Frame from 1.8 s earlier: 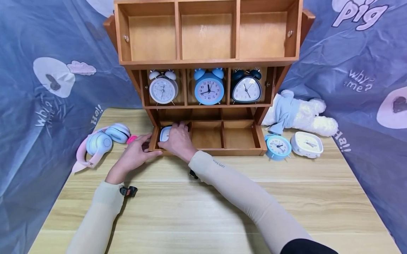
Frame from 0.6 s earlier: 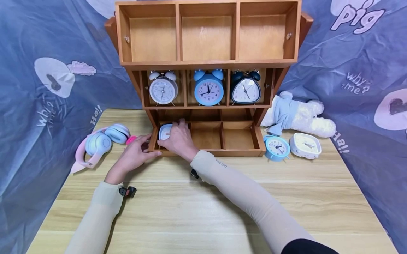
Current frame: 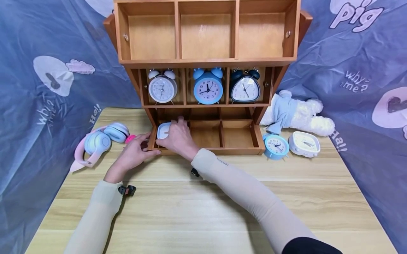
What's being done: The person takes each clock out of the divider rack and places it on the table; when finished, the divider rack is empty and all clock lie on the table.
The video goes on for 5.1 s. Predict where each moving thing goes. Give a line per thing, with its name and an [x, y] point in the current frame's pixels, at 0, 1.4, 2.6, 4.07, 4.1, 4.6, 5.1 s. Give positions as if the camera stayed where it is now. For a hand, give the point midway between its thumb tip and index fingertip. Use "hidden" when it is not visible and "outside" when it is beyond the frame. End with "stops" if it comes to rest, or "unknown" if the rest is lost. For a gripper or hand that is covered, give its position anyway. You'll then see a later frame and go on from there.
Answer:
light blue square alarm clock: [168, 131] [167, 140] [166, 153] [165, 168] stops
right hand: [167, 133] [165, 141] [164, 154] [162, 170] stops

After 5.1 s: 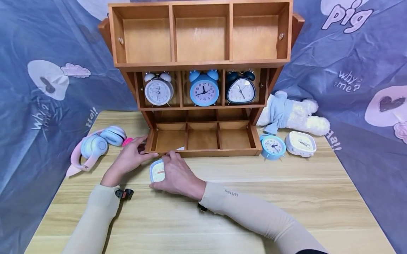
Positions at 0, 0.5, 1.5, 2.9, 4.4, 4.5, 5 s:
right hand: [159, 173] [158, 172] [161, 157] [194, 112] [246, 90] stops

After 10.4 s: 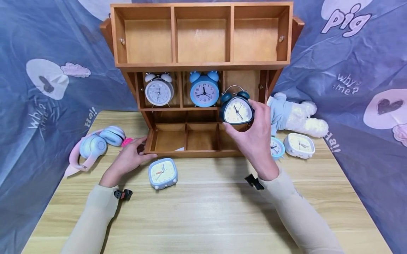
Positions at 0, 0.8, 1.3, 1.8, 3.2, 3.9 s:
dark teal triangular twin-bell alarm clock: [237, 110] [231, 124] [225, 134] [218, 144] [200, 169] [197, 173]
right hand: [241, 112] [234, 127] [228, 137] [220, 148] [202, 173] [200, 176]

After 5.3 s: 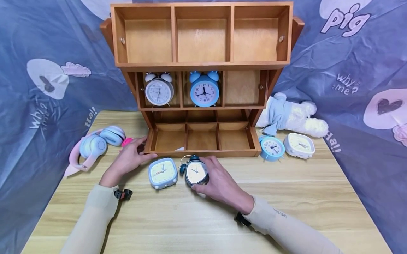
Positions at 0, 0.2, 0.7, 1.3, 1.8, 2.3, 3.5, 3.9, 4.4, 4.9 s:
right hand: [199, 173] [199, 173] [199, 171] [196, 164] [193, 154] [196, 135] [208, 101] [210, 93] [208, 87] [205, 87]

